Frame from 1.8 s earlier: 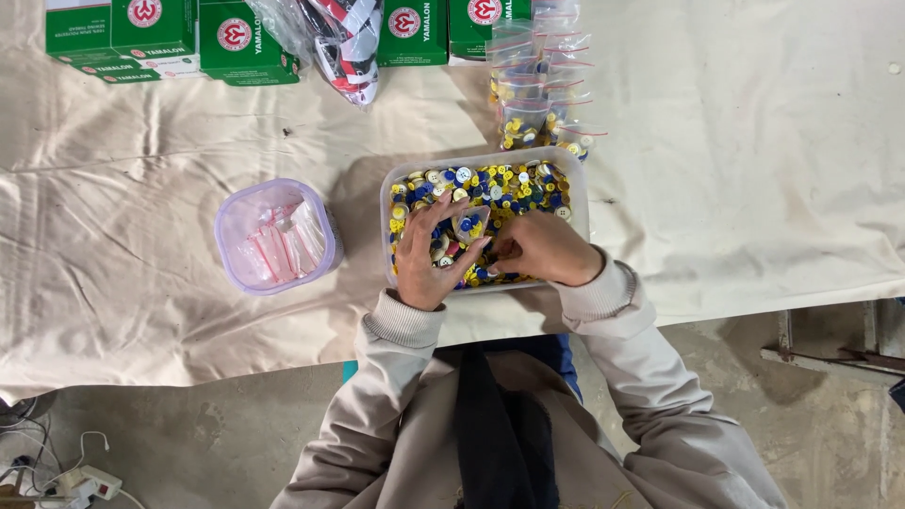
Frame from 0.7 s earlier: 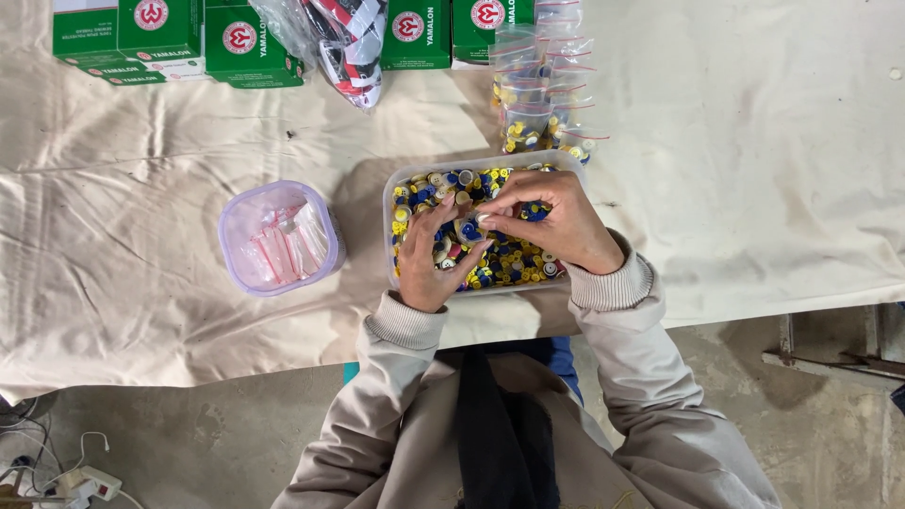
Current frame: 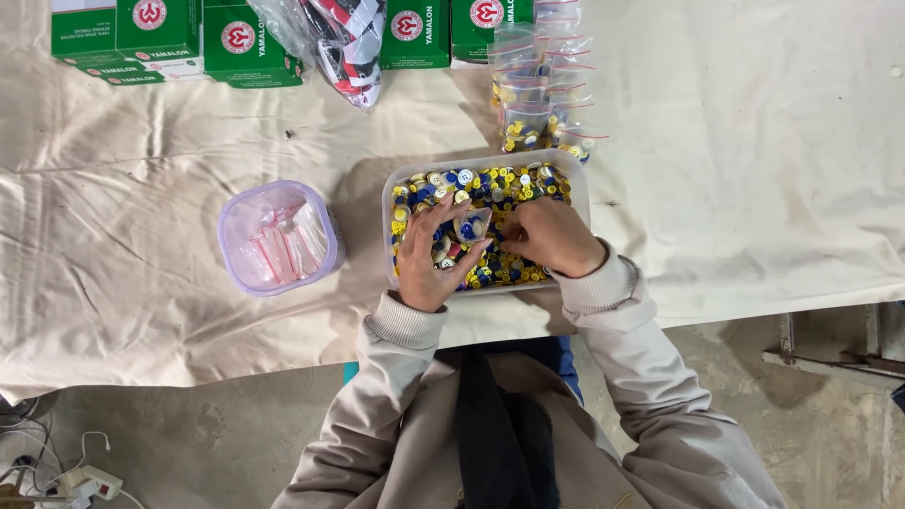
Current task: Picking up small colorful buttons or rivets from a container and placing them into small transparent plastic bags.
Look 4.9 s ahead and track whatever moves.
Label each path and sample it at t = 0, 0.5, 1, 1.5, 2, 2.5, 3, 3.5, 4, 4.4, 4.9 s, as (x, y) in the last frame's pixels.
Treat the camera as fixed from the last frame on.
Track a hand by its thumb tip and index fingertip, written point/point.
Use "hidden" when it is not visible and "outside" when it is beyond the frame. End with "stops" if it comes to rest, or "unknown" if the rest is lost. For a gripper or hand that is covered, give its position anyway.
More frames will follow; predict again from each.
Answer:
small clear zip bag: (472, 226) (474, 226) (473, 227) (470, 226) (470, 227) (472, 226) (471, 227) (471, 227) (478, 218) (481, 210) (487, 222)
pinch of yellow and blue buttons: hidden hidden (502, 216) (480, 215) hidden hidden hidden hidden hidden hidden hidden
left hand: (485, 236)/(451, 192) (485, 237)/(451, 194) (486, 237)/(452, 192) (485, 237)/(451, 193) (480, 235)/(449, 191) (485, 237)/(449, 193) (483, 237)/(449, 193) (486, 237)/(450, 193) (496, 239)/(441, 165) (503, 236)/(495, 202) (495, 208)/(490, 200)
right hand: (502, 243)/(507, 240) (504, 254)/(500, 249) (510, 214)/(510, 205) (486, 218)/(487, 206) (472, 242)/(474, 223) (505, 197)/(506, 197) (510, 220)/(505, 228) (489, 207)/(485, 205) (485, 218)/(484, 216) (493, 203)/(493, 196) (508, 193)/(505, 194)

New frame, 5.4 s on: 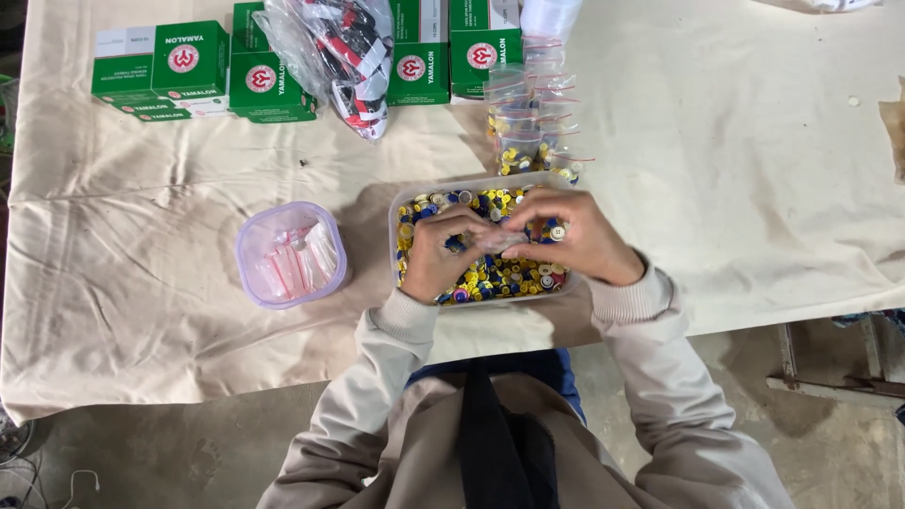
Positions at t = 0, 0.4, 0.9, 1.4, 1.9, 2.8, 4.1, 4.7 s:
small clear zip bag: (496, 242) (498, 229) (473, 72) (468, 85) stops
small clear zip bag: hidden hidden hidden hidden hidden (296, 222) (446, 242) (464, 237)
left hand: (495, 235)/(495, 236) (498, 227)/(505, 240) (429, 240)/(423, 205) (274, 251)/(267, 240) (291, 259)/(265, 262) (297, 240)/(298, 243) (477, 260)/(465, 280) (410, 237)/(405, 207)
right hand: (507, 246)/(504, 229) (503, 235)/(500, 220) (490, 61)/(490, 63) (483, 73)/(484, 76) (474, 53)/(484, 48) (519, 225)/(512, 219) (469, 251)/(469, 250) (488, 255)/(492, 234)

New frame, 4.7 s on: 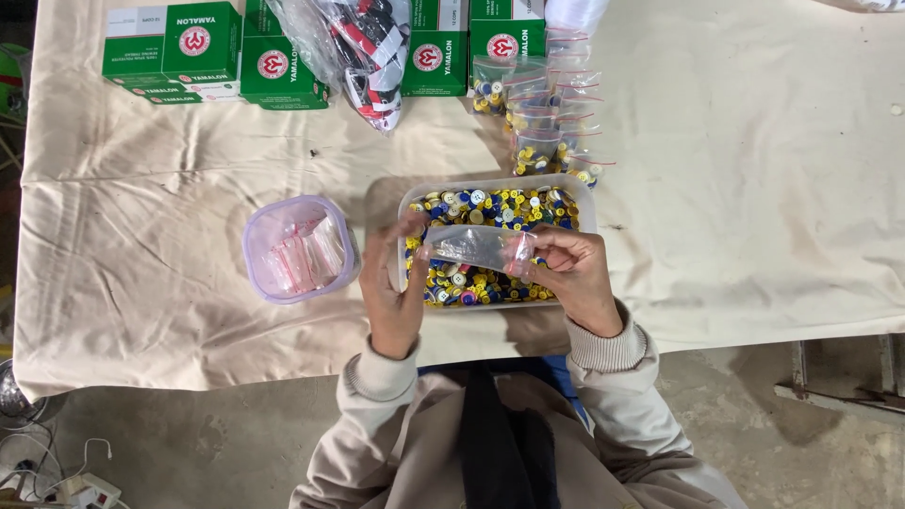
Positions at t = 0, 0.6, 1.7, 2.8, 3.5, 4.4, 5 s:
small clear zip bag: (478, 247) (479, 235) (488, 249) (492, 257) stops
left hand: (422, 245)/(418, 215) (500, 247)/(500, 225) (497, 260)/(471, 228) (509, 268)/(487, 242) stops
right hand: (502, 268)/(507, 246) (496, 245)/(498, 236) (530, 254)/(526, 251) (504, 239)/(500, 232) (507, 244)/(502, 238) (523, 270)/(523, 267) (524, 248)/(519, 249)

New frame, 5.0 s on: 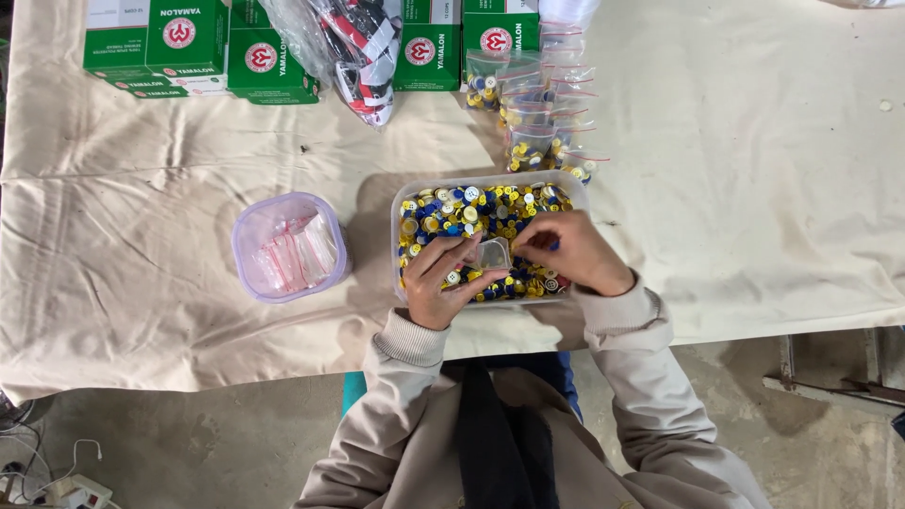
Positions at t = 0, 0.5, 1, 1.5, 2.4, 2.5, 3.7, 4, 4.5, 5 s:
right hand: (517, 244)/(512, 244) (503, 250)/(503, 242) (525, 232)/(514, 222) (530, 258)/(529, 244) (504, 253)/(504, 241) (501, 256)/(500, 244) (512, 214)/(508, 208) (512, 238)/(511, 224) (505, 242)/(506, 244) (507, 247)/(505, 235)

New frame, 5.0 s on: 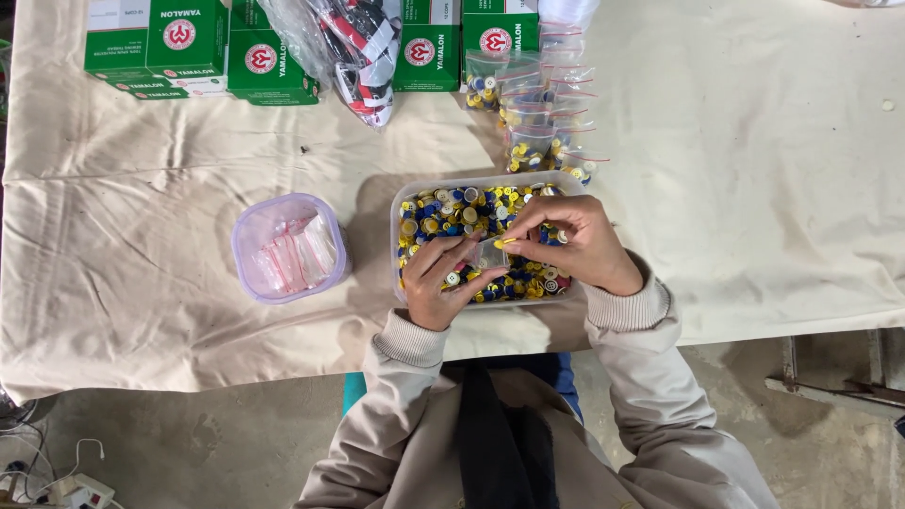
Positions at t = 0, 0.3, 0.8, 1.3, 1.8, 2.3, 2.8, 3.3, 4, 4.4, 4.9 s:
pinch of yellow and blue buttons: hidden hidden hidden hidden (507, 228) (499, 244) (496, 249) hidden hidden hidden hidden
small dark button: hidden hidden hidden hidden hidden hidden hidden hidden hidden (516, 221) (497, 250)
right hand: (506, 248)/(503, 236) (502, 252)/(496, 235) (532, 251)/(523, 238) (523, 251)/(523, 251) (511, 231)/(512, 221) (501, 247)/(502, 238) (497, 252)/(496, 244) (518, 216)/(514, 205) (520, 233)/(518, 227) (522, 226)/(517, 216) (505, 252)/(494, 244)

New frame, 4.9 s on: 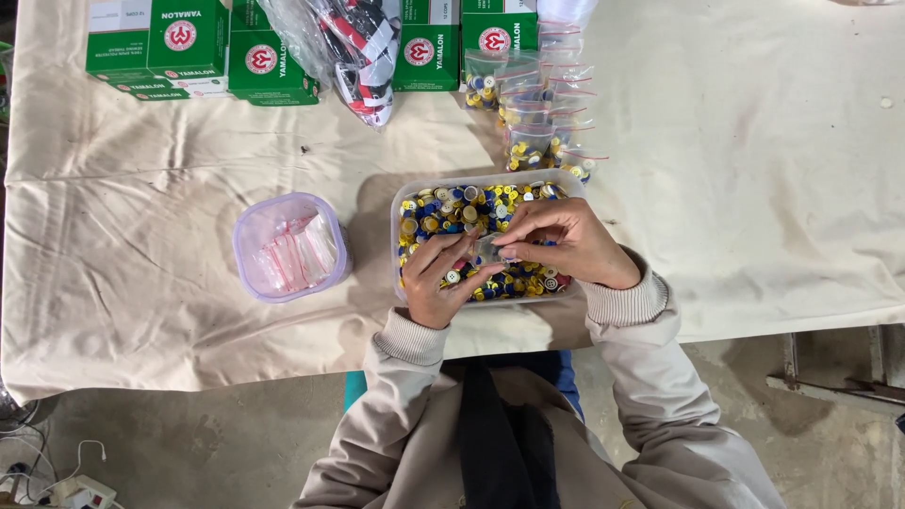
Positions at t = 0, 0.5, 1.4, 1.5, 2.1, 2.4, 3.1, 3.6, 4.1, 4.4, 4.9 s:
right hand: (505, 250)/(494, 241) (503, 251)/(494, 230) (496, 240)/(488, 224) (509, 223)/(500, 210) (511, 230)/(512, 221) (509, 234)/(509, 229) (496, 245)/(494, 235) (503, 245)/(493, 238) (538, 204)/(529, 194) (551, 210)/(554, 194) (545, 191)/(553, 194)

